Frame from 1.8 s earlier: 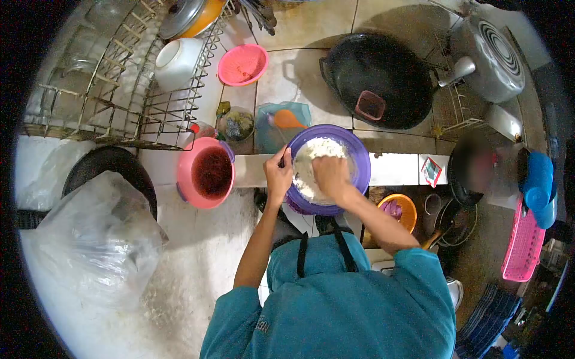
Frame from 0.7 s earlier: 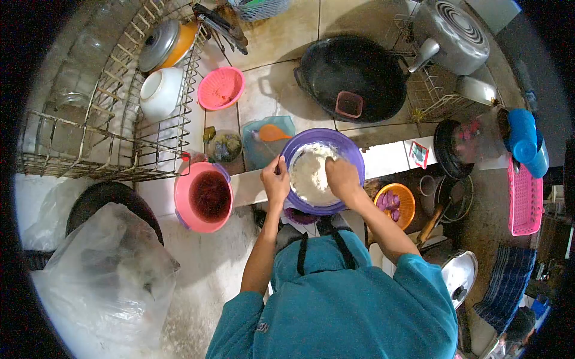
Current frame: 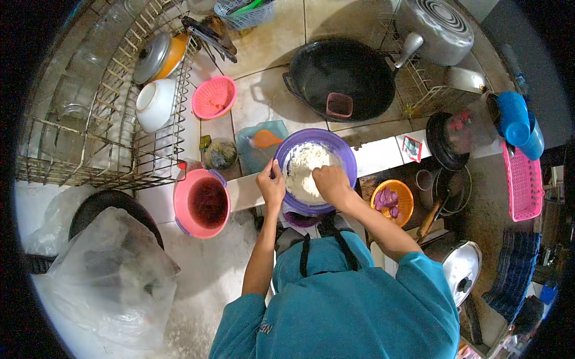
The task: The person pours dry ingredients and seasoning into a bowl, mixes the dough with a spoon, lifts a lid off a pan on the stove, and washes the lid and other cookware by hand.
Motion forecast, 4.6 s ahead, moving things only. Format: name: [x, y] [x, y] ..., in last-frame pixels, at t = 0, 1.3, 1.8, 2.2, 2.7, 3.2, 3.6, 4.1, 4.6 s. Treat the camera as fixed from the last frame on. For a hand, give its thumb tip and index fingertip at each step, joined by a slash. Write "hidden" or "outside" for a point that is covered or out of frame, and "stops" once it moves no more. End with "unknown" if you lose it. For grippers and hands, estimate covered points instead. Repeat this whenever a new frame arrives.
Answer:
metal spoon: [310, 174] [315, 187] [321, 185] [300, 179] [303, 169] [298, 166] [299, 170] [306, 168] [312, 154]
right hand: [320, 180]/[320, 178] [326, 186]/[326, 186] [331, 196]/[332, 194] [313, 192]/[314, 188] [315, 184]/[314, 183] [309, 179]/[308, 179] [310, 181]/[309, 180] [315, 178]/[316, 179] [320, 167]/[321, 167]

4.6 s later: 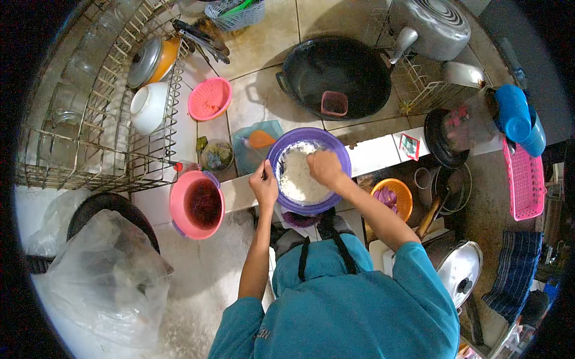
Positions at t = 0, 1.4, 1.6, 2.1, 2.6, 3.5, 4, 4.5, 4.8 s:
metal spoon: [305, 153] [317, 175] [302, 162] [312, 154] [315, 163] [318, 172] [314, 182] [305, 176] [324, 166]
right hand: [313, 167]/[314, 167] [330, 184]/[331, 183] [315, 174]/[316, 173] [321, 162]/[323, 162] [326, 169]/[325, 167] [329, 180]/[326, 174] [324, 184]/[323, 181] [312, 175]/[312, 174] [338, 169]/[337, 169]

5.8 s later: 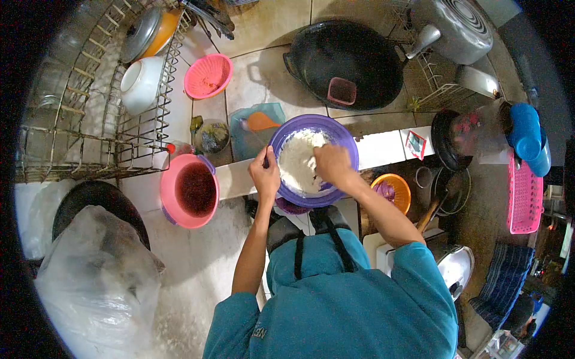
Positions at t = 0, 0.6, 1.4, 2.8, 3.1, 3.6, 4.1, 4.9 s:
purple plastic mixing bowl: [313, 161] [312, 161] [312, 160] outside outside outside outside outside
metal spoon: [312, 157] [318, 177] [332, 157] outside outside outside outside outside
left hand: [272, 149]/[271, 146] [270, 148]/[270, 146] [281, 178]/[276, 167] [354, 358]/[363, 354] outside outside outside outside
right hand: [323, 163]/[322, 160] [333, 181]/[332, 179] [355, 165]/[353, 162] outside outside outside outside outside

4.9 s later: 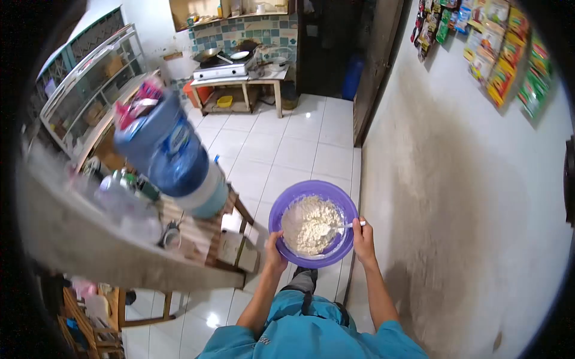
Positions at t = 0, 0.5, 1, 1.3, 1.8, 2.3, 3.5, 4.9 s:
purple plastic mixing bowl: [314, 223] [306, 121] [263, 79] [245, 66] [230, 54] [220, 49] [221, 46] [229, 43]
metal spoon: [341, 226] [325, 113] [274, 61] [244, 60] [234, 52] [220, 46] [227, 46] [239, 42]
green and pink seasoning sachet: hidden hidden hidden hidden [242, 15] [242, 15] [242, 13] [231, 32]
left hand: [278, 231]/[288, 225] [282, 126]/[286, 125] [248, 87]/[249, 88] [232, 71]/[233, 73] [220, 58]/[221, 59] [211, 53]/[212, 53] [211, 48]/[214, 49] [219, 44]/[222, 46]
right hand: [354, 219]/[354, 229] [335, 112]/[341, 115] [282, 60]/[282, 60] [254, 59]/[252, 59] [240, 52]/[240, 52] [224, 44]/[224, 45] [241, 16]/[242, 15] [235, 31]/[235, 31]

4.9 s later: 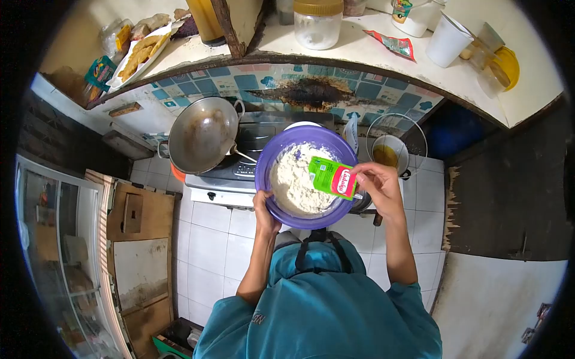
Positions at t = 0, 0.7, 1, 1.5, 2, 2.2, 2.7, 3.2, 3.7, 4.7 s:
purple plastic mixing bowl: [306, 177] [324, 183] [324, 184] [323, 185] [322, 186] [321, 186] [321, 187] [320, 187] [314, 186] [320, 182]
metal spoon: [357, 197] [352, 193] [351, 191] [348, 193] [348, 194] [348, 195] [348, 196] [349, 196] [345, 193] [337, 175]
green and pink seasoning sachet: [333, 178] [324, 182] [333, 173] [333, 180] [321, 191] [323, 190] [332, 182] [380, 87] [366, 31] [361, 29]
left hand: [268, 191]/[276, 180] [286, 199]/[293, 192] [286, 200]/[294, 188] [283, 202]/[291, 190] [282, 202]/[291, 191] [282, 202]/[290, 191] [283, 203]/[292, 196] [279, 204]/[288, 193] [274, 205]/[282, 192] [282, 202]/[287, 193]
right hand: [356, 176]/[354, 170] [345, 177]/[345, 172] [352, 174]/[355, 167] [349, 180]/[349, 171] [344, 185]/[339, 181] [344, 188]/[340, 182] [358, 173]/[354, 173] [408, 101]/[402, 86] [374, 38]/[385, 21] [354, 189]/[349, 181]

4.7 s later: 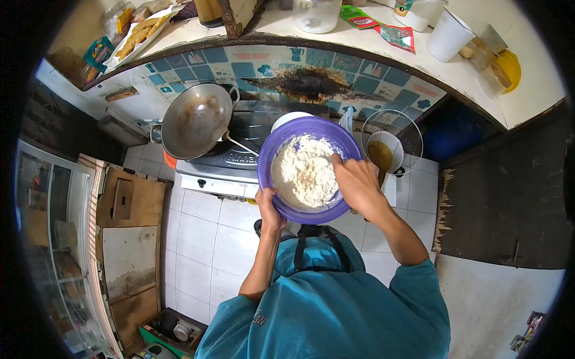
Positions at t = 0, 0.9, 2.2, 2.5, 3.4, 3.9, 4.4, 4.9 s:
purple plastic mixing bowl: [311, 170] [311, 176] [303, 175] [316, 189] [421, 285] [445, 319] [464, 346] outside
metal spoon: [329, 162] [317, 192] [326, 160] [320, 169] [442, 301] [443, 338] [466, 350] outside
left hand: [271, 189]/[277, 179] [270, 191]/[278, 183] [259, 171]/[267, 169] [271, 178]/[279, 178] [406, 267]/[411, 260] [444, 302]/[446, 300] [472, 329]/[472, 329] [473, 348]/[471, 349]
right hand: [345, 178]/[341, 169] [336, 197]/[334, 197] [331, 184]/[330, 186] [320, 195]/[319, 193] [431, 318]/[433, 314] [435, 346]/[438, 341] [460, 357]/[463, 354] outside

